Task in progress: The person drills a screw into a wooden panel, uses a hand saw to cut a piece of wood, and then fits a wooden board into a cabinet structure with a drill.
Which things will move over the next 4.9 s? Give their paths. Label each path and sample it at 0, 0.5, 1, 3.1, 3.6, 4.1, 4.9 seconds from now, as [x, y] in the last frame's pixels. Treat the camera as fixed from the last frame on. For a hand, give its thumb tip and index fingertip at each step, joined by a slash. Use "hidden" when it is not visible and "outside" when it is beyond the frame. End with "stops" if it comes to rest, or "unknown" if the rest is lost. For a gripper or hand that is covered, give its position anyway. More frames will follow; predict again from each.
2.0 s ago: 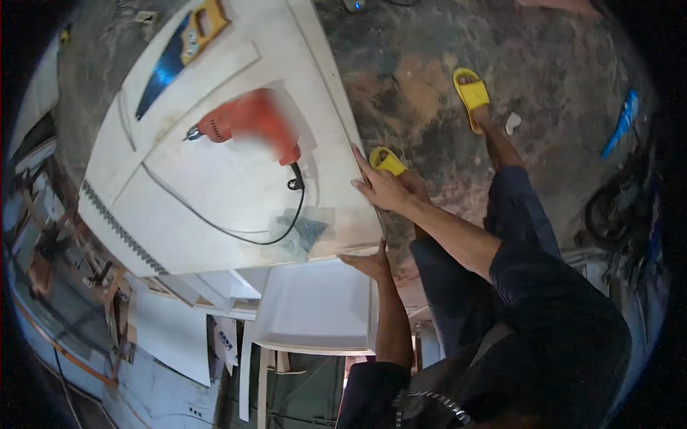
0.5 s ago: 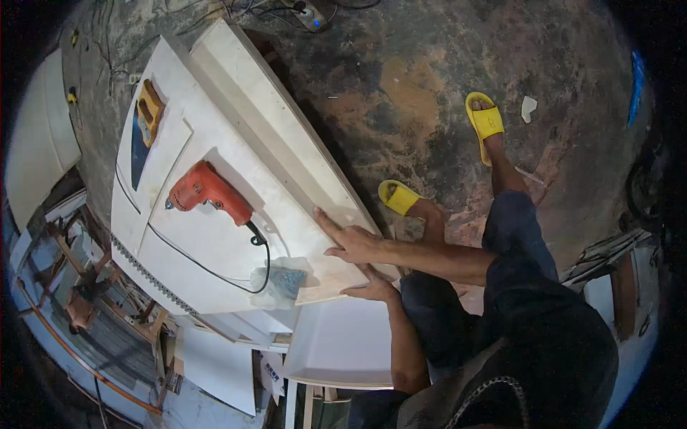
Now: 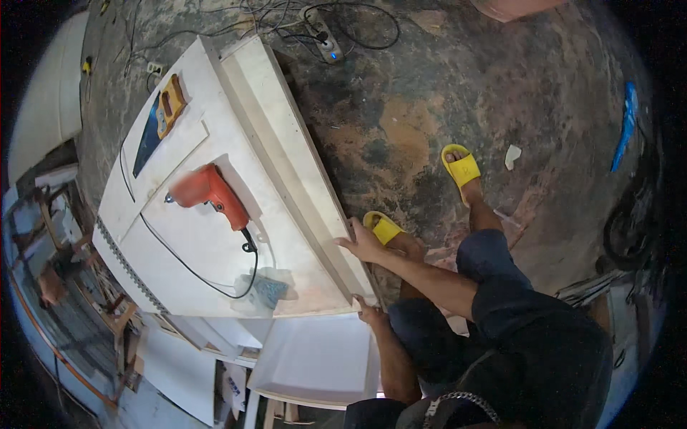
long thin plywood strip: [161, 180] [161, 180] [161, 180] [161, 180] [161, 180] [150, 190] outside
left hand: [358, 291]/[364, 299] [376, 295]/[367, 299] [390, 278]/[382, 278] [374, 288]/[388, 263] [341, 282]/[342, 273] [367, 244]/[372, 233] unknown
right hand: [340, 237]/[352, 219] [338, 239]/[353, 216] [357, 211]/[368, 191] [475, 220]/[475, 195] [275, 139]/[270, 126] [216, 130]/[204, 114] unknown

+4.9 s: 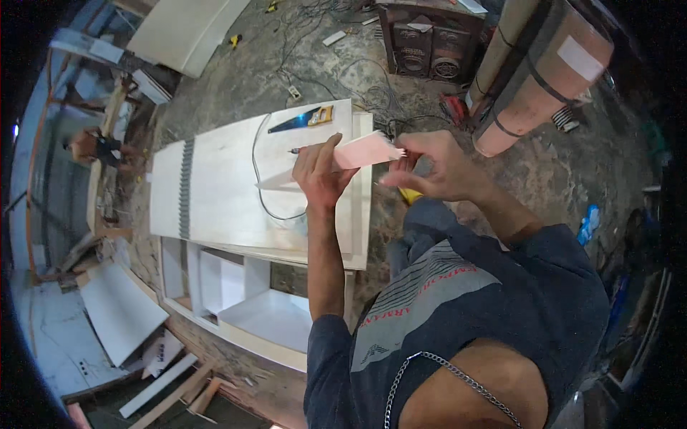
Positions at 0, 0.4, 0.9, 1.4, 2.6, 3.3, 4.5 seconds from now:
long thin plywood strip: [338, 159] [342, 162] [385, 144] [373, 188] [453, 188] [428, 200] [426, 193]
left hand: [365, 157]/[339, 132] [401, 158]/[367, 123] [467, 125]/[462, 73] [487, 134]/[479, 89] [500, 173]/[479, 132] [491, 176]/[467, 139] [472, 169]/[470, 180]
right hand: [392, 174]/[397, 159] [476, 165]/[464, 161] [563, 93]/[552, 118] [532, 91]/[534, 96] [545, 68]/[513, 85] [540, 86]/[533, 103] [504, 81]/[485, 85]

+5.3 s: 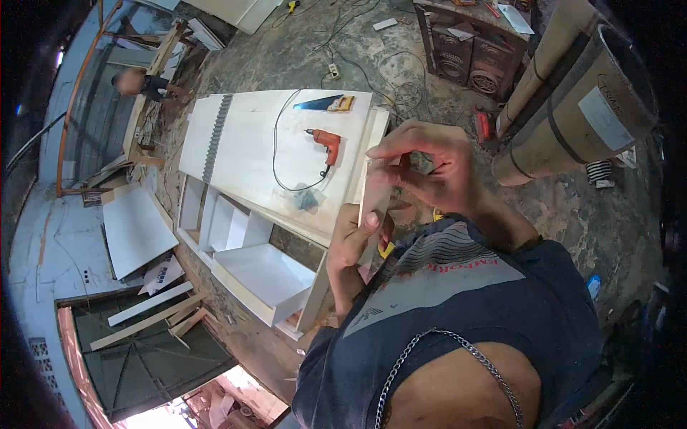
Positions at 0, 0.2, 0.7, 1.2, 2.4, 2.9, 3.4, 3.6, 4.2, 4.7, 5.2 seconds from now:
long thin plywood strip: [375, 198] [371, 197] [373, 197] [257, 256] [385, 181] [365, 192] [360, 201] [360, 199] [362, 196] [366, 157] [362, 152]
left hand: [371, 211]/[391, 221] [382, 208]/[398, 210] [391, 201]/[369, 182] [302, 237]/[266, 211] [349, 262]/[350, 265] [349, 258]/[345, 258] [345, 255]/[339, 258] [345, 254]/[339, 257] [340, 258]/[336, 259] [337, 268]/[326, 270] [330, 266]/[320, 267]
right hand: [385, 175]/[379, 152] [388, 169]/[389, 156] [414, 156]/[405, 178] [418, 139]/[423, 159] [382, 156]/[391, 151] [373, 149]/[377, 145] [376, 140]/[376, 138] [376, 142]/[376, 141] [376, 148]/[375, 144] [372, 158]/[376, 150] [368, 159]/[377, 151]

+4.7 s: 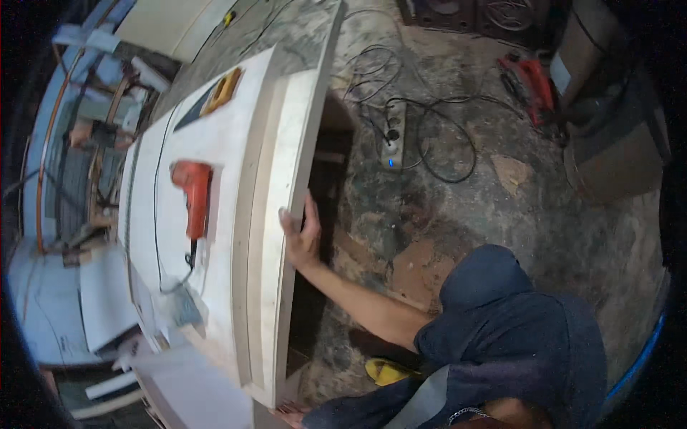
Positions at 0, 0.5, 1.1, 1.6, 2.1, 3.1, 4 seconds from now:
long thin plywood strip: [298, 204] [295, 191] [296, 200] [289, 232] [276, 290] [280, 325] [255, 307]
left hand: [286, 402]/[270, 403] [275, 398]/[261, 397] [273, 412]/[262, 407] [280, 407]/[274, 407] [274, 410]/[275, 409] [284, 406]/[288, 405] [291, 403]/[295, 399]
right hand: [285, 211]/[306, 186] [277, 215]/[307, 187] [275, 217]/[303, 192] [277, 217]/[305, 192] [281, 207]/[301, 185] [307, 183]/[323, 171] [283, 157]/[288, 129]

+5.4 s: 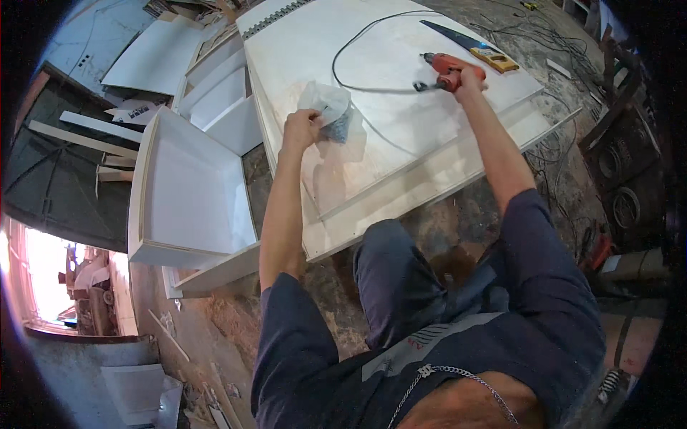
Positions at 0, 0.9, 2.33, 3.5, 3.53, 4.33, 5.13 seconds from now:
red corded electric drill: [453, 71] [645, 204] [521, 181] [511, 196] [507, 197] [499, 194] [497, 192]
small dark screw: hidden hidden [376, 95] [400, 122] [402, 127] [385, 108] [396, 100]
left hand: [324, 116]/[321, 107] [305, 115]/[308, 112] [360, 99]/[368, 89] [383, 105]/[401, 104] [387, 108]/[405, 107] [377, 101]/[380, 100] [404, 112]/[395, 87]
right hand: [459, 64]/[476, 79] [658, 195]/[662, 185] [559, 230]/[568, 180] [526, 243]/[559, 193] [524, 242]/[555, 192] [520, 239]/[532, 201] [510, 235]/[519, 201]

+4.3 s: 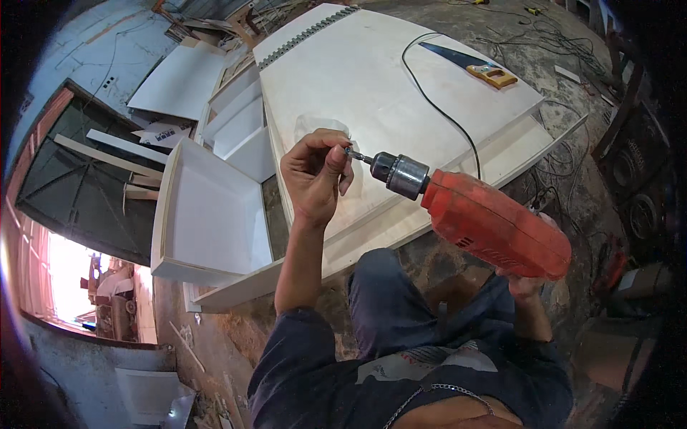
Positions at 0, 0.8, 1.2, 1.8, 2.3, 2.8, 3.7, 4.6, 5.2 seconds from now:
long thin plywood strip: [496, 186] [496, 186] [496, 186] [443, 215] [428, 221] [423, 223] [432, 215] [435, 211] [437, 207]
red corded electric drill: [488, 220] [489, 217] [535, 195] [571, 165] [505, 212] [503, 227] [517, 375] [516, 357] [488, 342]
left hand: [338, 145]/[344, 143] [354, 155]/[354, 129] [264, 215]/[262, 201] [323, 268]/[318, 276] [317, 265]/[316, 266] [327, 265]/[333, 262] [336, 265]/[343, 260] unknown
right hand: [513, 265]/[529, 223] [505, 260]/[517, 224] [546, 249]/[532, 218] [574, 206]/[554, 173] [513, 244]/[487, 220] [513, 240]/[489, 220] [510, 384]/[528, 359] [497, 380]/[508, 355] [466, 366]/[487, 349]

